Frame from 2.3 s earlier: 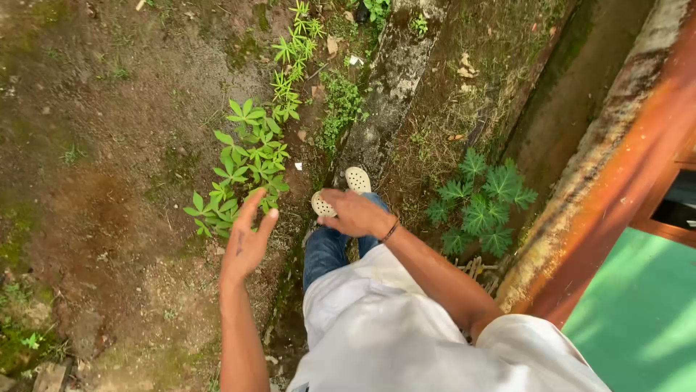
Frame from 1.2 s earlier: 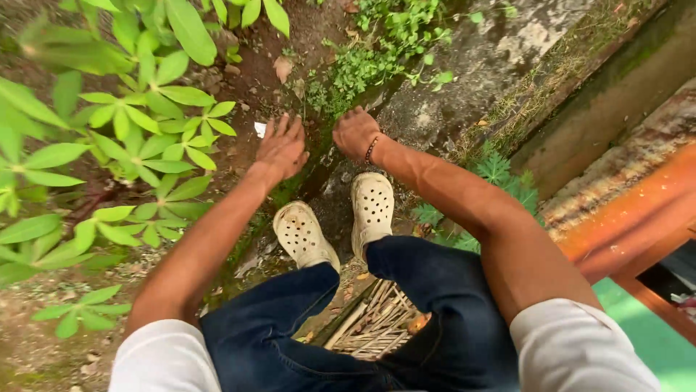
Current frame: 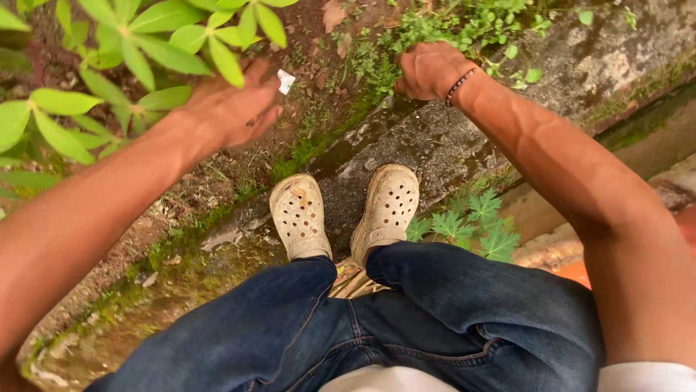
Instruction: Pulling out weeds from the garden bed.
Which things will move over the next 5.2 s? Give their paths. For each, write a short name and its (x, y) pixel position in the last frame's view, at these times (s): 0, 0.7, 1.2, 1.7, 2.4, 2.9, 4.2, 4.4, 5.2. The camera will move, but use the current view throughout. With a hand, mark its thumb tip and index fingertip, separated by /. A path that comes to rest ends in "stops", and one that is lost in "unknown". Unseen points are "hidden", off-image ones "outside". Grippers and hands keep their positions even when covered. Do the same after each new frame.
left hand: (278, 91)/(287, 93) (183, 144)/(190, 141) (282, 131)/(283, 136) (291, 141)/(288, 147) (275, 125)/(277, 129) (276, 144)/(272, 144) (266, 148)/(264, 153) (268, 150)/(264, 151) (256, 140)/(261, 144)
right hand: (398, 85)/(417, 78) (316, 95)/(323, 72) (323, 112)/(360, 101) (325, 117)/(320, 95) (294, 120)/(284, 114) (329, 135)/(333, 128) (319, 140)/(319, 127) (329, 127)/(333, 131) (324, 104)/(319, 87)

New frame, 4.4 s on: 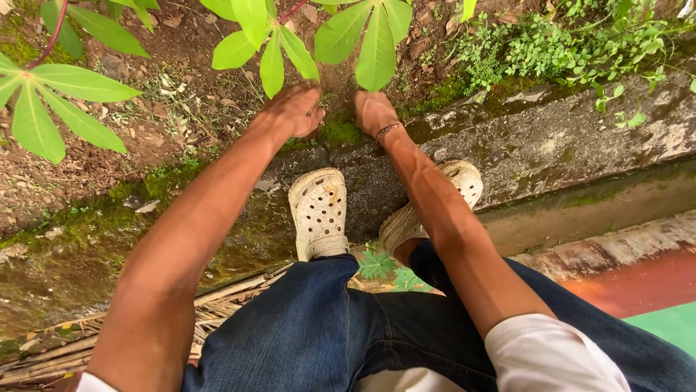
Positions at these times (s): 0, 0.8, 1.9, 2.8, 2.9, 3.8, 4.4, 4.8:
left hand: (316, 113)/(311, 111) (307, 96)/(307, 101) (311, 96)/(314, 97) (313, 96)/(313, 99) (314, 95)/(312, 100) (305, 103)/(308, 100) (306, 116)/(308, 98) (308, 108)/(312, 105)
right hand: (366, 102)/(367, 108) (373, 78)/(375, 57) (369, 83)/(375, 63) (388, 60)/(375, 50) (391, 58)/(378, 50) (375, 47)/(376, 37) (366, 69)/(380, 45) (369, 65)/(381, 43)

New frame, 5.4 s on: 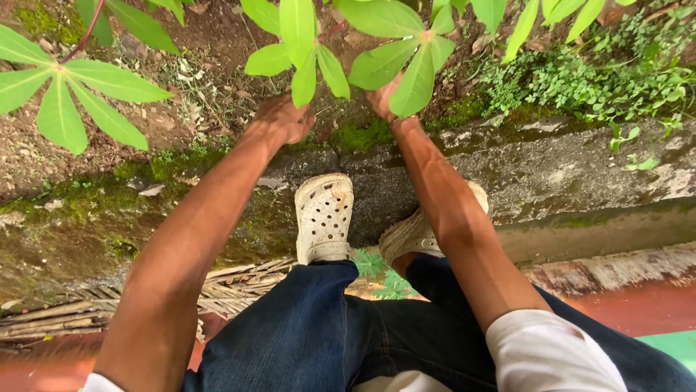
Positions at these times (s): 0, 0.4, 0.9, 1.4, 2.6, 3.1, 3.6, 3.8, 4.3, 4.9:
left hand: (304, 93)/(306, 102) (310, 108)/(314, 122) (303, 100)/(307, 105) (308, 100)/(314, 104) (299, 93)/(303, 99) (296, 92)/(304, 98) (295, 92)/(303, 100) (296, 94)/(304, 100) (298, 90)/(301, 96) (304, 113)/(306, 116)
right hand: (395, 70)/(382, 64) (407, 60)/(390, 51) (386, 75)/(376, 65) (362, 83)/(359, 70) (353, 124)/(340, 105) (382, 78)/(381, 72) (377, 80)/(373, 79) (370, 98)/(371, 83) (359, 86)/(363, 85) (368, 111)/(377, 106)

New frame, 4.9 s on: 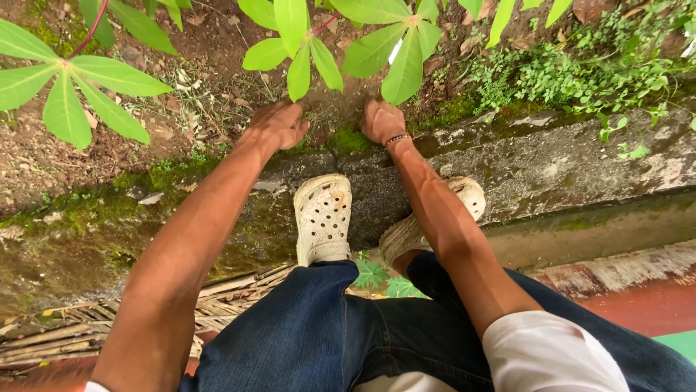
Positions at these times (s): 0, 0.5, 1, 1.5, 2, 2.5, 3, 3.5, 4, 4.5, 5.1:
leafy weed clump with roots: (496, 81) (496, 81) (496, 81) (496, 81) (496, 81) (496, 81) (496, 81) (496, 81) (496, 81) (496, 81) (525, 78)
left hand: (303, 117)/(305, 120) (291, 100)/(295, 101) (293, 103)/(294, 105) (305, 122)/(301, 124) (346, 104)/(338, 97) (429, 98)/(418, 104) (431, 118)/(427, 108) (418, 100)/(418, 88) (391, 94)/(386, 86) (395, 88)/(394, 100) (405, 73)/(397, 87)
right hand: (367, 114)/(376, 109) (385, 78)/(395, 70) (381, 76)/(388, 70) (377, 90)/(372, 81) (553, 102)/(542, 94) (510, 133)/(505, 121) (499, 63)/(501, 29) (491, 42)/(502, 35) (527, 34)/(513, 26) (484, 65)/(490, 75) (481, 107)/(500, 90)

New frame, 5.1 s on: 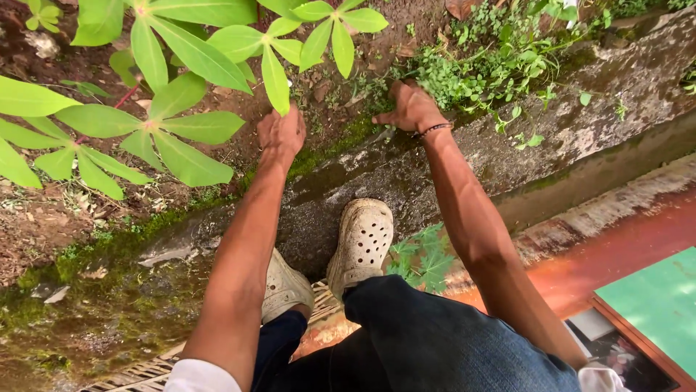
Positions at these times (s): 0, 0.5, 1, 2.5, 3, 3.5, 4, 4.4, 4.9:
leafy weed clump with roots: (440, 74) (436, 76) (445, 61) (426, 70) (433, 66) (435, 66) (433, 70) (431, 70) (458, 73)
tiny green weed sprig: hidden hidden hidden hidden (277, 130) (326, 126) (275, 137) (271, 126) (271, 126)
left hand: (299, 111)/(298, 124) (174, 157)/(180, 167) (248, 143)/(253, 151) (207, 133)/(225, 133) (239, 111)/(261, 110) (266, 102)/(308, 103) (259, 125)/(259, 124) (244, 121)/(242, 119) (335, 116)/(336, 112)
right hand: (375, 122)/(392, 101) (388, 111)/(398, 110) (415, 92)/(420, 95) (443, 66)/(440, 90) (445, 69)/(446, 86) (436, 81)/(449, 83) (441, 87)/(448, 84) (452, 89)/(450, 93) (474, 87)/(471, 112)

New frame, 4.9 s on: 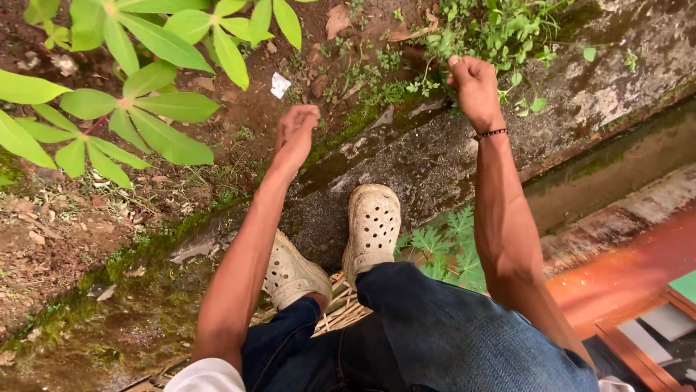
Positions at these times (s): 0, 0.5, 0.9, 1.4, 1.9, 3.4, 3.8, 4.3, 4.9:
leafy weed clump with roots: (442, 48) (405, 93) (385, 116) (380, 104) (400, 96) (382, 76) (367, 86) (408, 122) (400, 126)
left hand: (312, 114)/(315, 110) (360, 122)/(358, 86) (371, 143)/(367, 107) (371, 140)/(374, 125) (389, 146)/(384, 130) (358, 129)/(362, 109) (347, 137)/(342, 136) (375, 167)/(376, 157) (375, 169)/(372, 155)
right hand: (450, 59)/(452, 85) (419, 95)/(423, 118) (406, 99)/(399, 132) (429, 54)/(401, 91) (501, 77)/(497, 88) (367, 120)/(374, 113) (352, 127)/(361, 122) (398, 146)/(397, 149) (391, 150)/(392, 152)

